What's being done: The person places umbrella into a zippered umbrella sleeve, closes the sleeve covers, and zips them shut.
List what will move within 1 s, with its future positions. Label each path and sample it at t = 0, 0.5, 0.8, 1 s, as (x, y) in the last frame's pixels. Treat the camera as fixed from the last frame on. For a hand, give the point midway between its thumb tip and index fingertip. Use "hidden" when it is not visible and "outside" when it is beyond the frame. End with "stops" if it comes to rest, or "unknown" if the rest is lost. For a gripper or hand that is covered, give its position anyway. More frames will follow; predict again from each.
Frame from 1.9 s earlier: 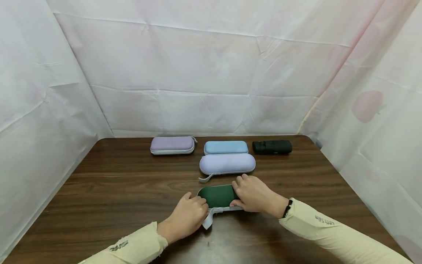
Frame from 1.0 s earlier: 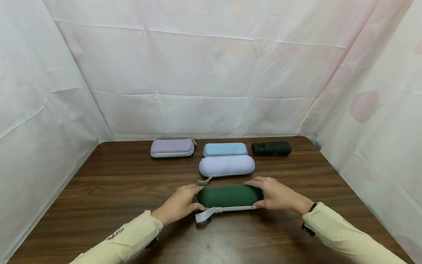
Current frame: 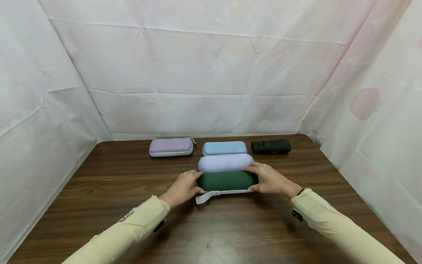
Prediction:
left hand: (202, 183) (202, 183) (193, 177) (184, 167)

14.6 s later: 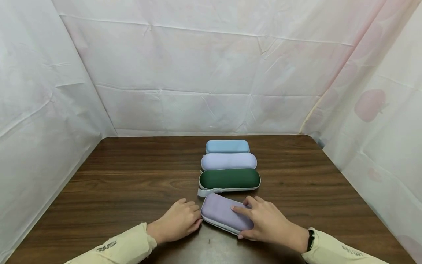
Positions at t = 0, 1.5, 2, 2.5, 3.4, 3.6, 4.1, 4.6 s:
mauve umbrella case with grey zipper: (229, 215) (235, 228) (235, 230) (232, 231) (229, 226) (230, 226) (231, 223) (232, 220)
left hand: (197, 222) (205, 222) (210, 224) (212, 226) (206, 224) (203, 223) (199, 223) (197, 225)
right hand: (234, 224) (225, 220) (230, 220) (235, 225) (235, 225) (236, 224) (238, 222) (238, 219)

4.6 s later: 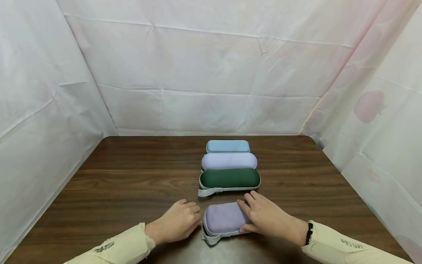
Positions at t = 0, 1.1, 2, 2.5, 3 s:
mauve umbrella case with grey zipper: (232, 219) (233, 215) (235, 214) (234, 208) (232, 203)
left hand: (198, 224) (206, 233) (211, 220) (211, 213) (210, 209)
right hand: (238, 218) (237, 215) (252, 217) (252, 213) (251, 207)

